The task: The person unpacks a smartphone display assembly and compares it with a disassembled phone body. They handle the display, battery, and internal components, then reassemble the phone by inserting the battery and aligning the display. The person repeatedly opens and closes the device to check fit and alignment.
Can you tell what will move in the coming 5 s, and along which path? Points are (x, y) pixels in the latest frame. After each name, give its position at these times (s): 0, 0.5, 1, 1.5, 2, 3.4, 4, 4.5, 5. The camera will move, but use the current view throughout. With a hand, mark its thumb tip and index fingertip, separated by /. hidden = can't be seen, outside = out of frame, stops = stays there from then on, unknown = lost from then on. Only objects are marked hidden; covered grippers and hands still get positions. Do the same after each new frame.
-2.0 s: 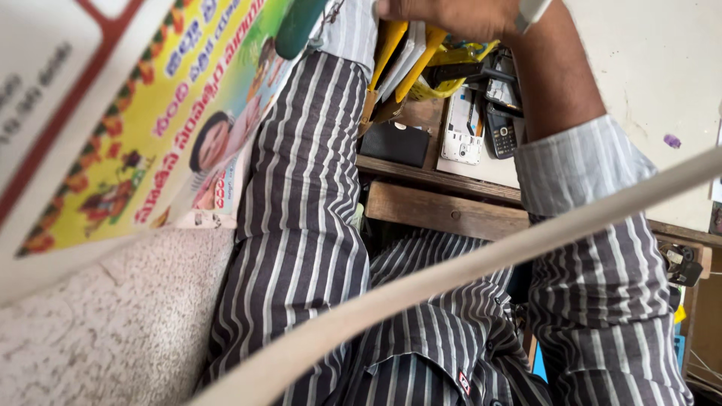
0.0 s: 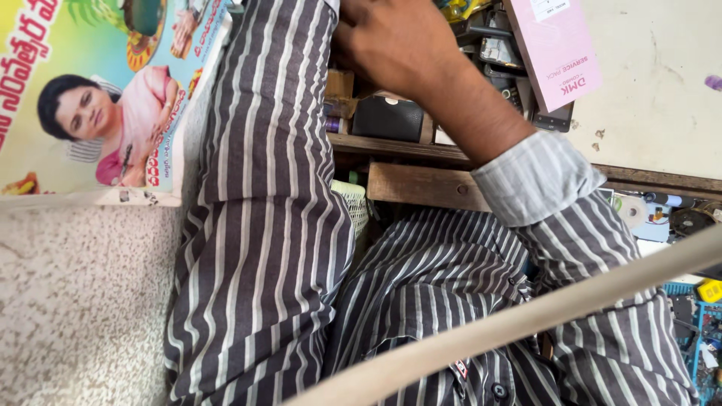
phone display with plain silver back: hidden hidden hidden hidden hidden hidden hidden (594, 27) (693, 107)
black Touchtek pouch: hidden hidden hidden hidden hidden hidden hidden outside (633, 93)
right hand: (345, 49)/(349, 33) (375, 95)/(362, 60) (451, 114)/(447, 105) (473, 96)/(468, 86) (471, 100)/(465, 91) (468, 94)/(463, 85) (475, 92)/(471, 84) (557, 95)/(577, 66) (633, 136)/(691, 117)

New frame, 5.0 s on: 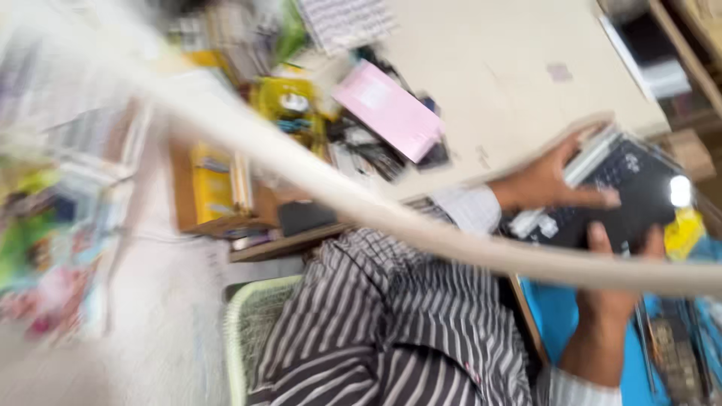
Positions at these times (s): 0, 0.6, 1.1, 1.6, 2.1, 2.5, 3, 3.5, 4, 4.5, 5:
phone display with plain silver back: (643, 209) (616, 235) outside outside outside outside outside outside outside outside outside
black Touchtek pouch: (587, 192) (563, 208) (621, 210) (664, 208) (688, 214) (721, 233) outside outside outside outside outside
left hand: (612, 198)/(610, 115) (594, 196)/(590, 172) (635, 193)/(633, 176) (687, 193)/(693, 167) (721, 209)/outside outside outside outside outside outside outside
right hand: (593, 230)/(648, 217) (601, 237)/(623, 234) outside outside outside outside outside outside (687, 345)/outside outside outside

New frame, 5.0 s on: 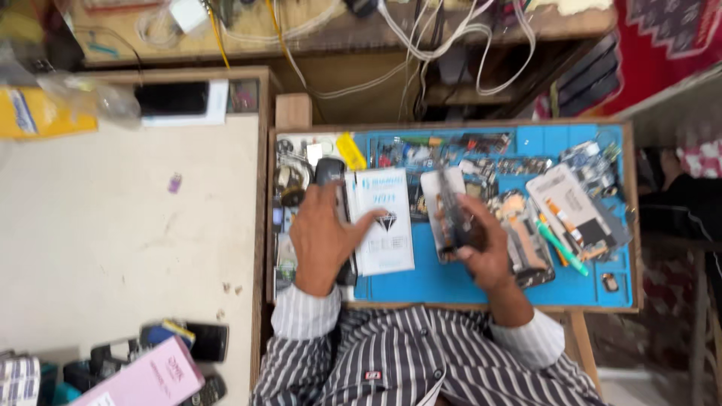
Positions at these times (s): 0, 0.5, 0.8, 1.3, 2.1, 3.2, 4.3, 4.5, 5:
black Touchtek pouch: (453, 214) (434, 206) (455, 210) (425, 200) (446, 211) (448, 223) (317, 214) (319, 210) (318, 219)
white Bhaiwad pouch: (384, 221) (379, 186) (379, 186) (379, 186) (379, 186) (379, 186) (397, 199) (415, 191) (411, 209)
phone display with tan back: hidden hidden hidden (501, 191) (494, 191) (536, 190) hidden hidden hidden
left hand: (384, 219)/(341, 182) (436, 240)/(436, 160) (447, 229)/(477, 175) (440, 228)/(448, 162) (460, 240)/(446, 174) (455, 251)/(446, 184) (339, 204)/(284, 168) (342, 208)/(298, 178) (429, 275)/(435, 190)
right hand: (456, 247)/(457, 195) (463, 253)/(472, 200) (477, 226)/(477, 213) (536, 195)/(535, 197) (516, 191)/(531, 173) (600, 183)/(607, 182) (384, 240)/(415, 172) (413, 218)/(441, 174) (467, 224)/(474, 206)

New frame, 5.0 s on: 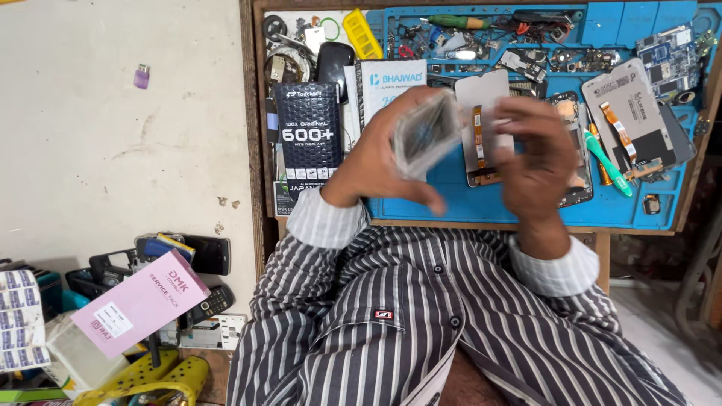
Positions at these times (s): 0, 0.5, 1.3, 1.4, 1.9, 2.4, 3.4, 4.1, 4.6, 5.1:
white Bhaiwad pouch: (426, 133) (455, 129) (489, 181) (489, 181) (491, 176) (514, 150) (515, 154) (494, 137) (297, 114) (321, 111)
white Bhaiwad pouch: (390, 96) (390, 96) (390, 96) (390, 96) (390, 96) (390, 96) (390, 96) (390, 96) (381, 119) (412, 114)
phone display with grey printed back: hidden hidden (570, 105) (570, 104) (591, 90) (601, 83) (654, 81) (584, 91) hidden hidden
left hand: (443, 213)/(458, 107) (466, 156)/(493, 86) (496, 191)/(488, 122) (495, 189)/(489, 124) (501, 183)/(492, 115) (511, 182)/(503, 90) (513, 191)/(509, 101) (508, 180)/(484, 85) (340, 108)/(237, 51) (359, 108)/(306, 58)
right hand: (494, 152)/(504, 128) (499, 147)/(507, 136) (641, 78)/(615, 92) (637, 75)/(614, 87) (628, 84)/(683, 35) (682, 76)/(700, 78) outside (603, 109)/(618, 93) (398, 147)/(437, 65) (422, 132)/(456, 66)

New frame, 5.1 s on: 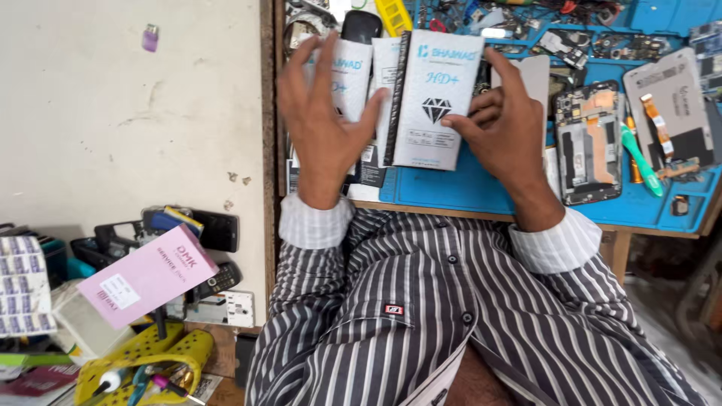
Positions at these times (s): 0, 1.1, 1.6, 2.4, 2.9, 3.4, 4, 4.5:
white Bhaiwad pouch: (342, 96) (323, 112) stops
white Bhaiwad pouch: (438, 101) (506, 124) (500, 108) (532, 122) (510, 117) (523, 118) (473, 155) (463, 157)
phone display with grey back and black glass: hidden hidden (549, 101) (619, 76) (654, 69) (624, 85) (484, 66) (477, 78)
left hand: (380, 93)/(329, 39) (509, 154)/(527, 76) (483, 151)/(514, 63) (516, 154)/(521, 68) (499, 148)/(492, 66) (526, 164)/(502, 54) (448, 101)/(512, 70) (460, 119)/(483, 78)
right hand: (444, 121)/(484, 52) (539, 132)/(545, 117) (576, 113)/(580, 114) (681, 72)/(713, 47) outside (721, 52)/outside (619, 40)/outside (519, 99)/(541, 55)

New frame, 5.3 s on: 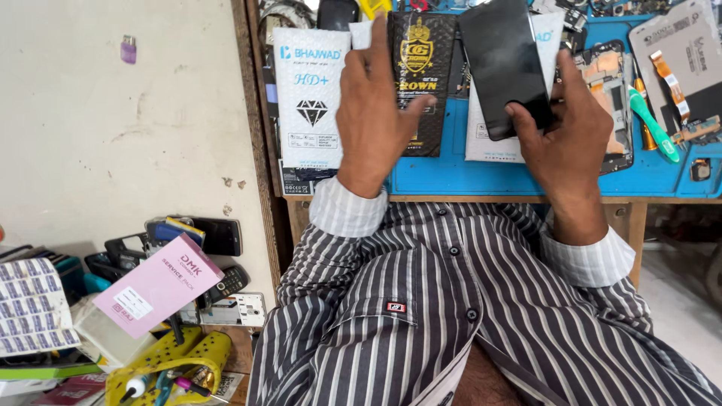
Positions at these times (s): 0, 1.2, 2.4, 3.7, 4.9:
white Bhaiwad pouch: (508, 118) (548, 142) stops
black and gold Crown pouch: (420, 81) (404, 50) (471, 111) (478, 159) (417, 91)
phone display with grey back and black glass: (505, 68) (521, 70) (564, 60) stops
phone display with handwriting on back: hidden hidden hidden (583, 30) (616, 43)
left hand: (431, 98)/(376, 14) (404, 93)/(380, 21) (453, 140)/(480, 62) (445, 181)/(513, 147) (448, 142)/(369, 39)
right hand: (505, 105)/(560, 56) (483, 129)/(500, 105) (528, 123)/(526, 113) (648, 8)/outside outside

